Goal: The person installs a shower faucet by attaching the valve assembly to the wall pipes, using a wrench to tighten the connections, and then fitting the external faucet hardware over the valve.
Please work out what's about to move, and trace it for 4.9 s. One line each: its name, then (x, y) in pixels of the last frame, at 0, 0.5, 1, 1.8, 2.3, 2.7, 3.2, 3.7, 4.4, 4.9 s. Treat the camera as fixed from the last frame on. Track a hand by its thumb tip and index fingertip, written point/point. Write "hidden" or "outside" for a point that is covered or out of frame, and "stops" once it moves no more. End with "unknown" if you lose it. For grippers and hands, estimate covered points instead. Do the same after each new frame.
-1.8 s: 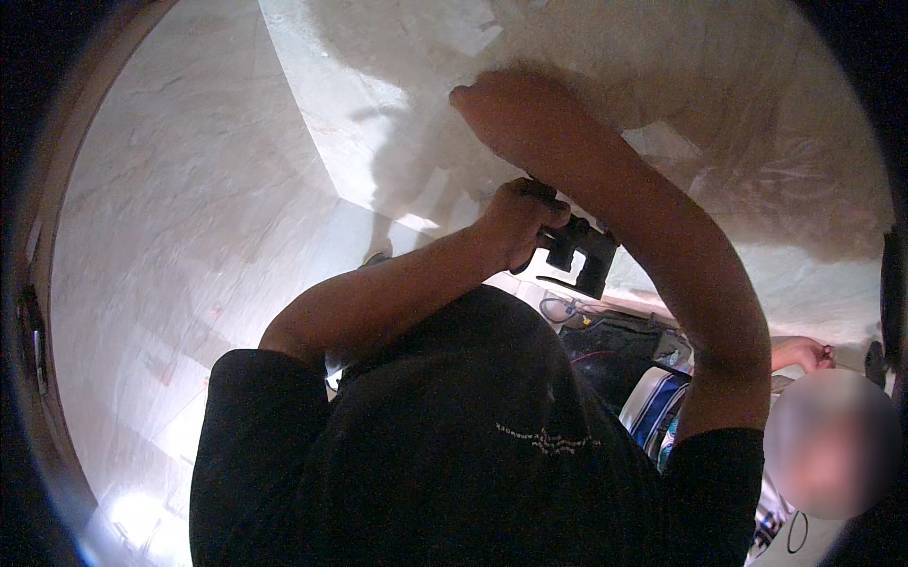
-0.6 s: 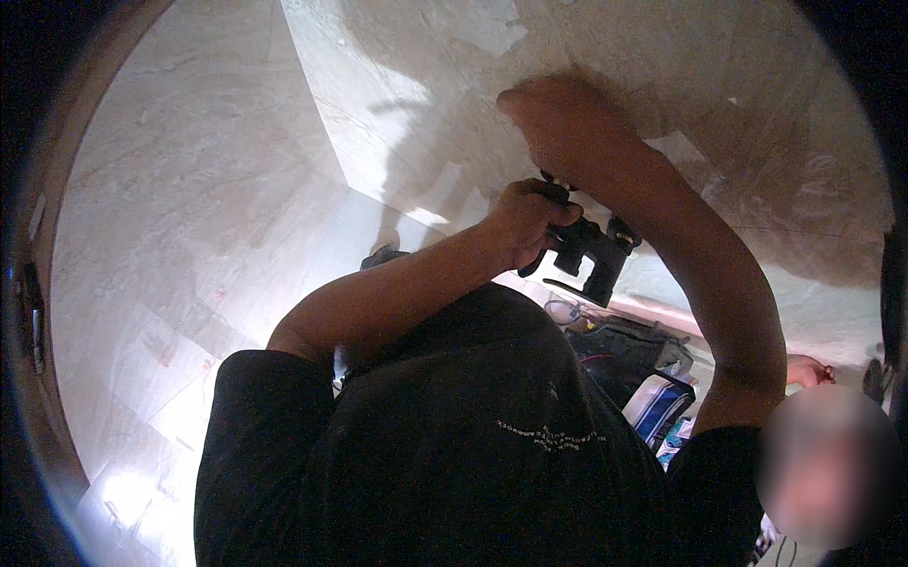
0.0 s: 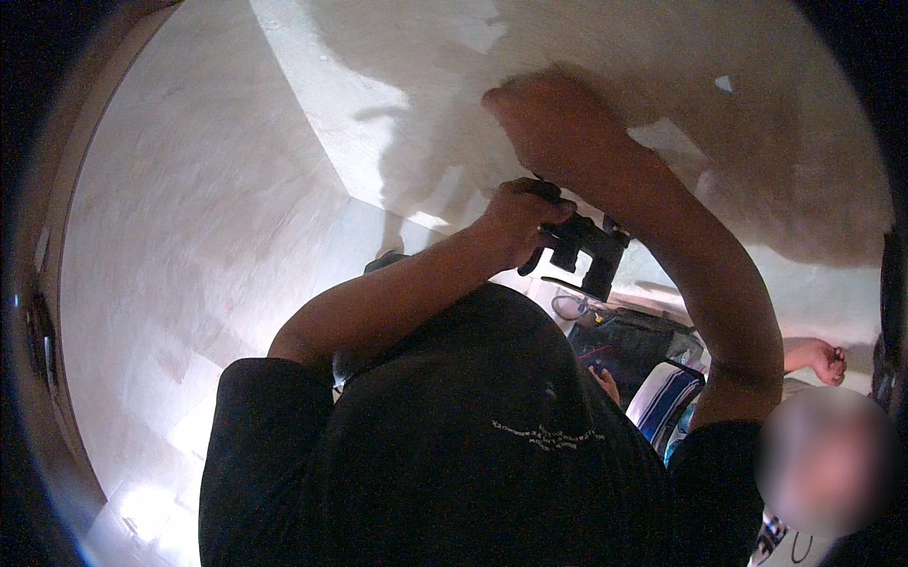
black shower mixer faucet: (579, 238) (567, 235) (556, 246) (549, 240) (550, 243) (556, 244) (557, 245) (548, 254) (546, 251) (555, 249)
open-end wrench: hidden hidden (585, 319) hidden hidden (615, 329) (599, 168) (478, 125) (431, 129) hidden
left hand: (568, 207)/(561, 194) (547, 226)/(553, 201) (535, 209)/(533, 202) (510, 182)/(521, 199) (515, 193)/(519, 207) (534, 207)/(531, 212) (535, 204)/(531, 203) (531, 212)/(528, 212) (532, 216)/(532, 202) (539, 205)/(536, 210)
right hand: (520, 123)/(512, 113) (408, 155)/(414, 122) (563, 303)/(591, 278) (560, 293)/(583, 271) (568, 290)/(580, 272) (606, 334)/(622, 307) (607, 173)/(610, 154) (498, 137)/(495, 119) (456, 129)/(453, 121) (438, 132)/(439, 123)

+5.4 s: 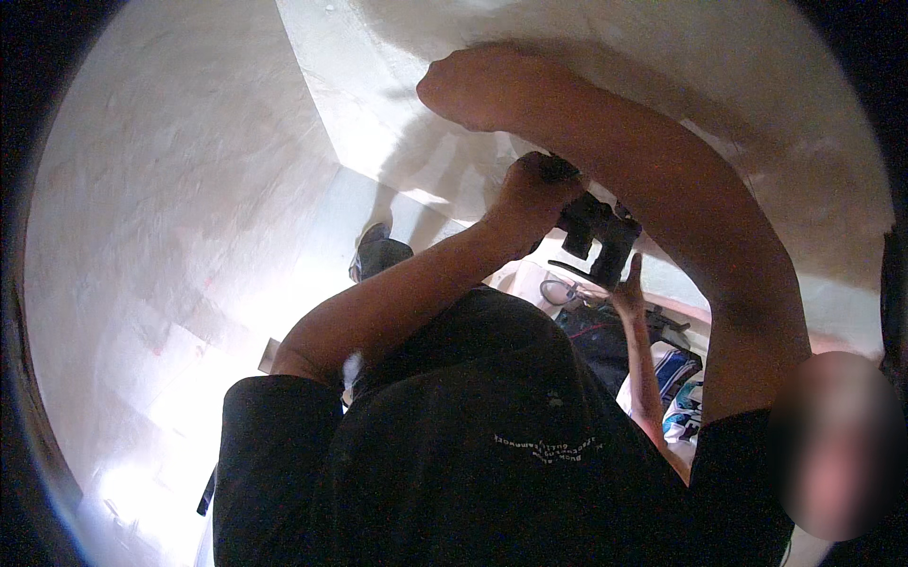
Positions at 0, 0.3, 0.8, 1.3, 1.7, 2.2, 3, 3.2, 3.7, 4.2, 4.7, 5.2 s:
black shower mixer faucet: (590, 221) (594, 229) (590, 239) (568, 225) (579, 224) (570, 224) (566, 224) (564, 216) (566, 187) (579, 173) (586, 172) (587, 167)
open-end wrench: hidden hidden hidden hidden (611, 292) (554, 311) (571, 316) (576, 304) (581, 259) (593, 242) stops
left hand: (588, 186)/(577, 182) (595, 190)/(579, 169) (581, 195)/(578, 182) (568, 205)/(562, 184) (565, 186)/(553, 184) (558, 183)/(555, 187) (546, 166)/(540, 184) (542, 163)/(534, 179) (543, 144)/(540, 157) (563, 132)/(555, 140) (571, 132)/(563, 142) (572, 120)/(562, 133)
right hand: (465, 102)/(464, 98) (457, 114)/(462, 109) (446, 124)/(452, 121) (660, 200)/(660, 174) (614, 293)/(613, 281) (593, 272)/(585, 262) (587, 265)/(575, 259) (589, 255)/(576, 251) (590, 220)/(579, 218) (601, 206)/(590, 203) (605, 204)/(597, 201) (607, 203)/(599, 199)

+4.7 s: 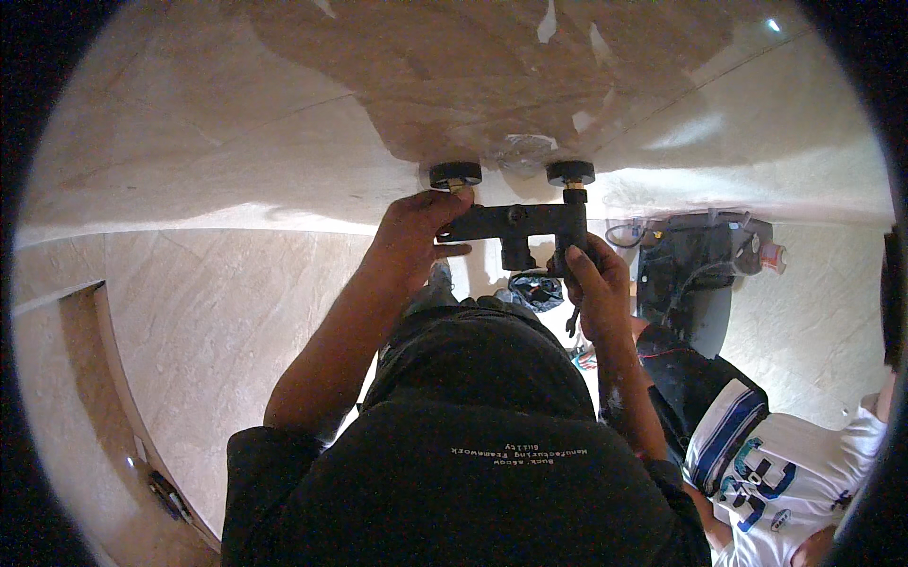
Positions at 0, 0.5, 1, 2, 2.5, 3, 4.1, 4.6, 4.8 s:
black shower mixer faucet: (519, 223) (514, 220) (516, 216) (515, 213) (518, 213) (529, 204) stops
open-end wrench: (575, 312) (571, 315) (571, 314) (575, 313) (579, 309) (589, 300) stops
left hand: (460, 194)/(468, 201) (443, 184)/(456, 195) (454, 188)/(462, 192) (452, 181)/(462, 187) (454, 180)/(467, 185) (479, 174)/(485, 184) (470, 171)/(477, 176) (465, 167)/(496, 167) (464, 167)/(491, 167)
right hand: (570, 249)/(564, 241) (569, 250)/(563, 239) (569, 247)/(563, 235) (572, 243)/(564, 234) (573, 244)/(566, 235) (583, 234)/(576, 227) stops

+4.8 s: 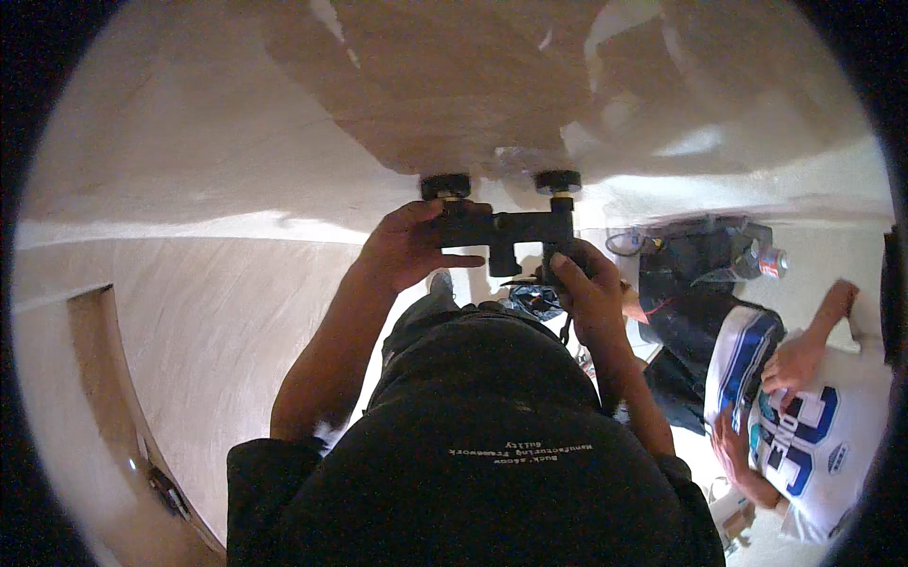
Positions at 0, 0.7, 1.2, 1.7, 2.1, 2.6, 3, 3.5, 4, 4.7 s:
black shower mixer faucet: (505, 230) (500, 234) (498, 231) (494, 225) (494, 227) (488, 237) (476, 253) (460, 284) (471, 289) (550, 250)
open-end wrench: (567, 322) (573, 331) (568, 338) (564, 324) (562, 321) (555, 331) (540, 351) (531, 379) (543, 353) (559, 318)
left hand: (437, 201)/(464, 200) (415, 198)/(445, 197) (427, 196)/(442, 192) (429, 195)/(437, 197) (424, 222)/(449, 215) (413, 206)/(440, 204) (412, 223)/(428, 224) (443, 301)/(447, 273) (444, 298)/(452, 271) (504, 259)/(486, 226)
right hand: (558, 257)/(551, 251) (559, 265)/(551, 262) (549, 265)/(545, 259) (548, 259)/(542, 258) (549, 256)/(542, 250) (547, 265)/(541, 255) (532, 284)/(529, 274) (516, 317)/(516, 302) (522, 346)/(537, 288) (620, 301)/(588, 264)

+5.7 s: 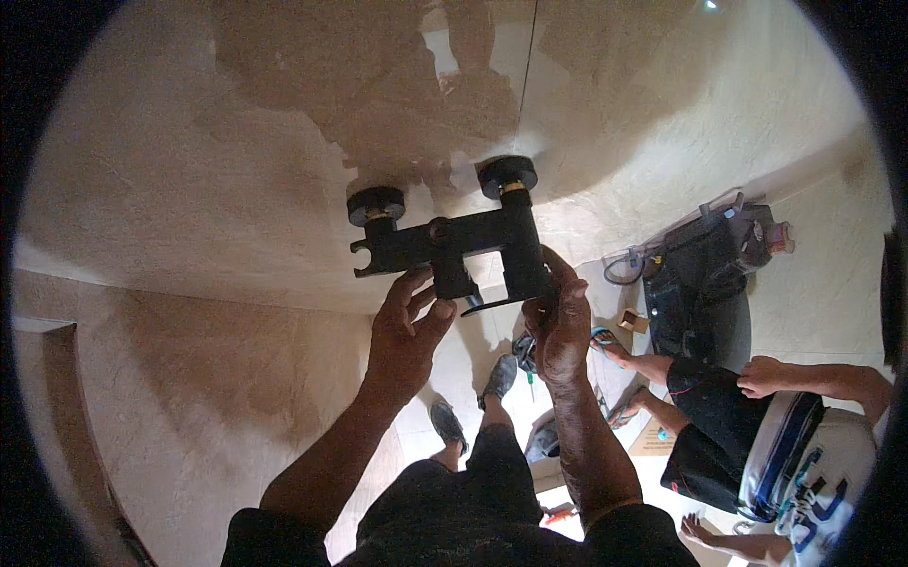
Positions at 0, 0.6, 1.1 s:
open-end wrench: (535, 349) (585, 348) (543, 445)
left hand: (451, 303)/(425, 274) (335, 223)/(388, 235) (431, 137)/(462, 149)
right hand: (584, 282)/(538, 256) (597, 251)/(570, 258) (547, 437)/(553, 437)

